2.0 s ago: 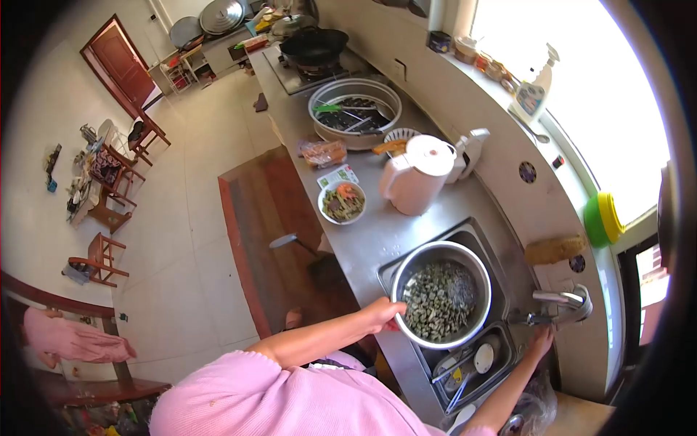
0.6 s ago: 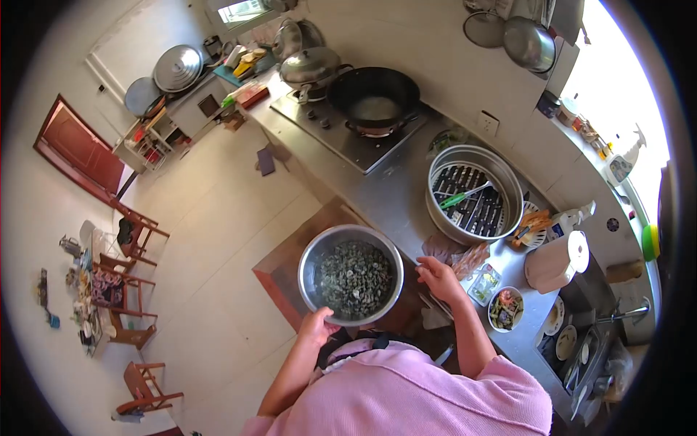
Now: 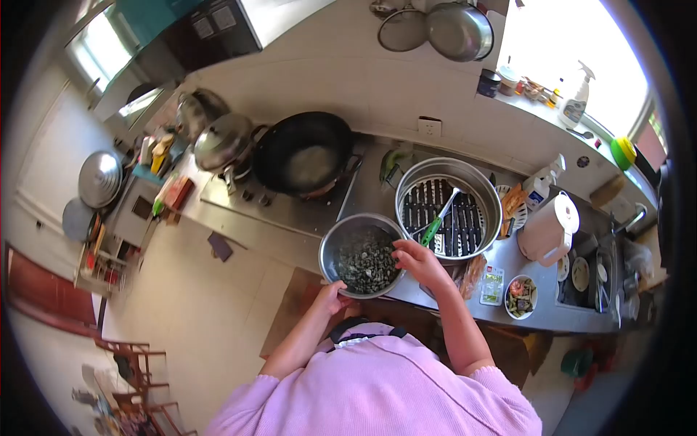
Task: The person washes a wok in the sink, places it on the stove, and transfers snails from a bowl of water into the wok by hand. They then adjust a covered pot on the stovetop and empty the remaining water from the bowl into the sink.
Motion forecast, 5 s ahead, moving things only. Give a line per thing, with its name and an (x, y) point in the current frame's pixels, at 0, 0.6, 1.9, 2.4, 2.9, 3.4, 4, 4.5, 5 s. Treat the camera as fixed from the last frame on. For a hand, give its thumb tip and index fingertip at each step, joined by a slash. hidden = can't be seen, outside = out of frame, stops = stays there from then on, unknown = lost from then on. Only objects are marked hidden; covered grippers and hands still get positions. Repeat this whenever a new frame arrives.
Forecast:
black wok: (304, 154) (305, 153) (394, 242) (530, 394) (570, 357) (581, 314) (584, 278) (605, 279) (594, 287)
left hand: (345, 284)/(349, 282) (253, 158)/(256, 159) (297, 174)/(301, 178) (513, 329)/(509, 332) (588, 294)/(584, 294) (589, 266)/(586, 262) (615, 216)/(614, 220) (651, 226)/(646, 223) (628, 248)/(624, 248)
right hand: (400, 253)/(396, 244) (349, 166)/(360, 169) (505, 292)/(500, 293) outside (581, 405)/(577, 404) (609, 335)/(607, 330) (589, 313)/(588, 315) (592, 310)/(591, 311) (606, 299)/(602, 295)

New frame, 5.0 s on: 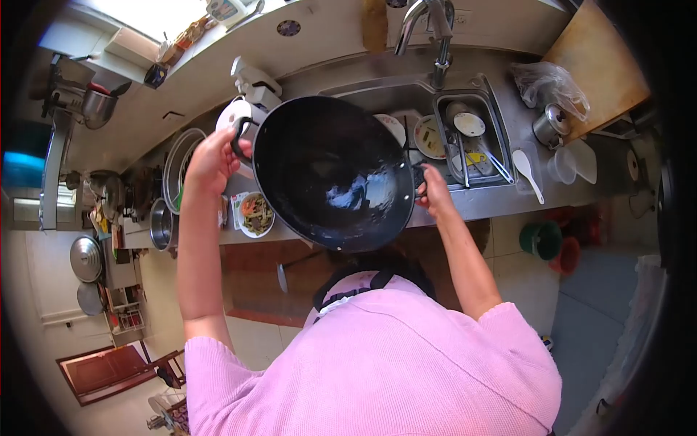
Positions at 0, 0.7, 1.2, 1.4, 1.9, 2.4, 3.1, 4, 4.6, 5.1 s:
black wok: (333, 173) (341, 205) (319, 167) (329, 157) (358, 137) (376, 132) (372, 137) (368, 137) (372, 137) (373, 123)
gray scouring pad: (424, 175) (424, 175) (424, 175) (421, 167) (432, 129) (440, 108) (452, 78) (389, 155) (389, 119) (403, 142)
left hand: (232, 129)/(239, 130) (266, 226)/(262, 236) (246, 205)/(246, 217) (260, 188)/(260, 202) (296, 159)/(297, 169) (332, 154)/(334, 156) (331, 160)/(332, 164) (325, 158)/(332, 163) (326, 159)/(334, 163) (333, 130)/(341, 134)
right hand: (426, 173)/(419, 168) (416, 148)/(414, 147) (419, 166)/(419, 165) (417, 185)/(419, 178) (434, 140)/(439, 138) (445, 43)/(447, 43) (449, 82)/(456, 84) (398, 167)/(391, 167) (391, 135)/(389, 128) (406, 170)/(400, 164)

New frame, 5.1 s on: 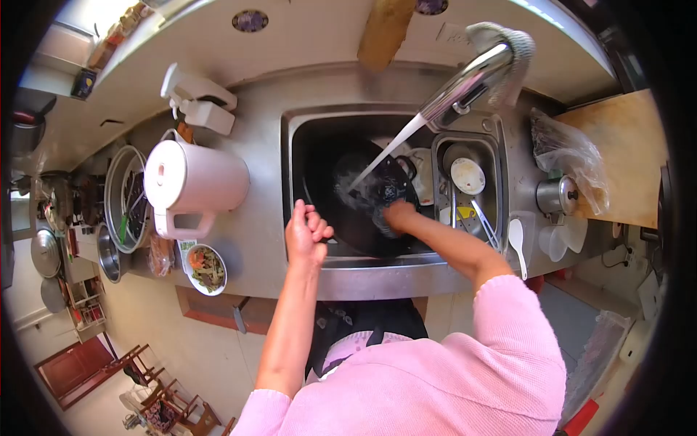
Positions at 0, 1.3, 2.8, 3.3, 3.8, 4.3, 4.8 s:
black wok: (357, 196) (342, 216) (341, 261) (365, 208) (401, 198) (414, 203) (388, 217)
gray scouring pad: (389, 202) (383, 197) (405, 216) hidden hidden hidden hidden
left hand: (300, 200)/(311, 208) (286, 225)/(312, 228) (203, 61)/(235, 62) (245, 223)/(256, 224) (322, 255)/(326, 270) (339, 278)/(340, 288) (326, 301)/(328, 312)
right hand: (385, 230)/(379, 218) (392, 206)/(395, 195) (350, 207)/(342, 218) (453, 138)/(448, 144) (475, 112)/(471, 113) (467, 55)/(456, 61) (489, 142)/(477, 144)

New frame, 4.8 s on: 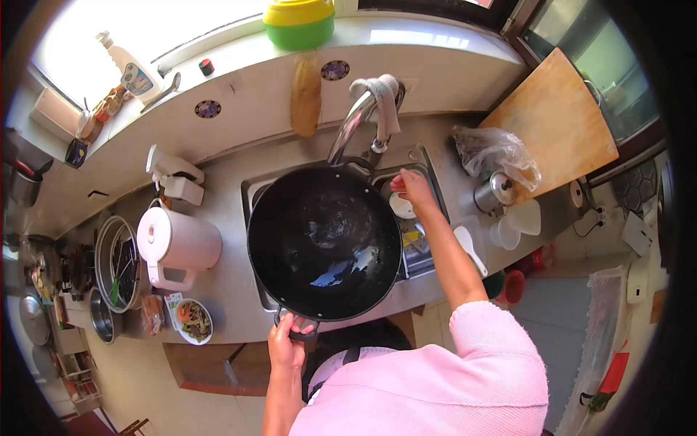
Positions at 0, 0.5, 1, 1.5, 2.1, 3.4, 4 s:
black wok: (325, 242) (302, 325) (220, 426) (157, 424) (82, 362) (69, 265) (65, 270)
left hand: (289, 316)/(292, 324) (267, 403)/(271, 408) outside outside (81, 390)/(83, 391) (58, 265)/(58, 268) (48, 295)/(50, 292)
right hand: (403, 167)/(395, 172) (351, 241)/(345, 244) (210, 362)/(216, 366) (129, 378)/(137, 380) (67, 326)/(74, 328) (71, 262)/(75, 265) (63, 306)/(66, 299)

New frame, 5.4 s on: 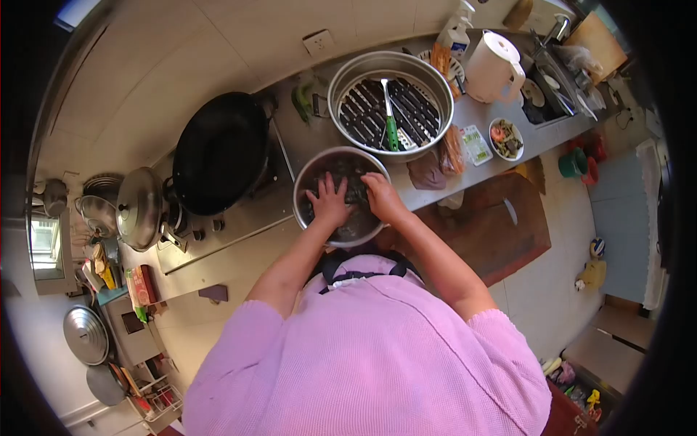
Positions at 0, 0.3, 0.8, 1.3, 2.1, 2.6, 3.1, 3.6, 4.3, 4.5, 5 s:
handful of snails: hidden hidden hidden hidden (338, 197) (338, 190) (236, 156) (231, 162) stops
left hand: (361, 211)/(348, 184) (365, 218)/(355, 188) (366, 221)/(358, 192) (354, 208)/(347, 181) (324, 183)/(329, 181) (321, 177)/(323, 175) (204, 147)/(216, 146) (266, 173)/(274, 180) (331, 187)/(330, 174) (330, 199)/(327, 190) (335, 187)/(337, 187)
right hand: (371, 189)/(366, 178) (377, 191)/(370, 183) (369, 192)/(363, 185) (366, 196)/(359, 189) (347, 175)/(338, 178) (338, 171)/(333, 174) (223, 131)/(222, 141) (321, 151)/(317, 155) (338, 187)/(337, 175) (343, 200)/(346, 187) (345, 183)/(341, 185)

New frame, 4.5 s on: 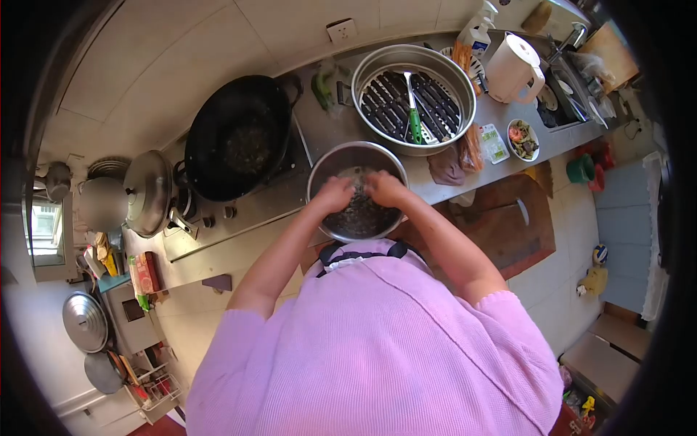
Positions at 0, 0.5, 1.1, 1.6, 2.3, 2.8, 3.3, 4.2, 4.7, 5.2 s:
handful of snails: (359, 192) (363, 192) (339, 153) (245, 143) hidden hidden hidden hidden hidden hidden
handful of snails: hidden hidden hidden hidden hidden hidden (360, 196) (360, 187) (328, 153) (241, 148)
left hand: (351, 189)/(347, 179) (356, 177)/(357, 178) (327, 142)/(325, 139) (220, 122)/(228, 124) (356, 206)/(358, 185) (340, 193)/(345, 173) (349, 211)/(352, 196) (355, 173)/(356, 178) (315, 134)/(313, 136) (209, 137)/(215, 142)
right hand: (365, 190)/(368, 178) (367, 173)/(362, 175) (344, 138)/(335, 135) (245, 97)/(252, 109) (365, 200)/(361, 184) (370, 192)/(367, 174) (370, 205)/(367, 196) (361, 174)/(356, 177) (323, 136)/(317, 133) (290, 110)/(287, 113)

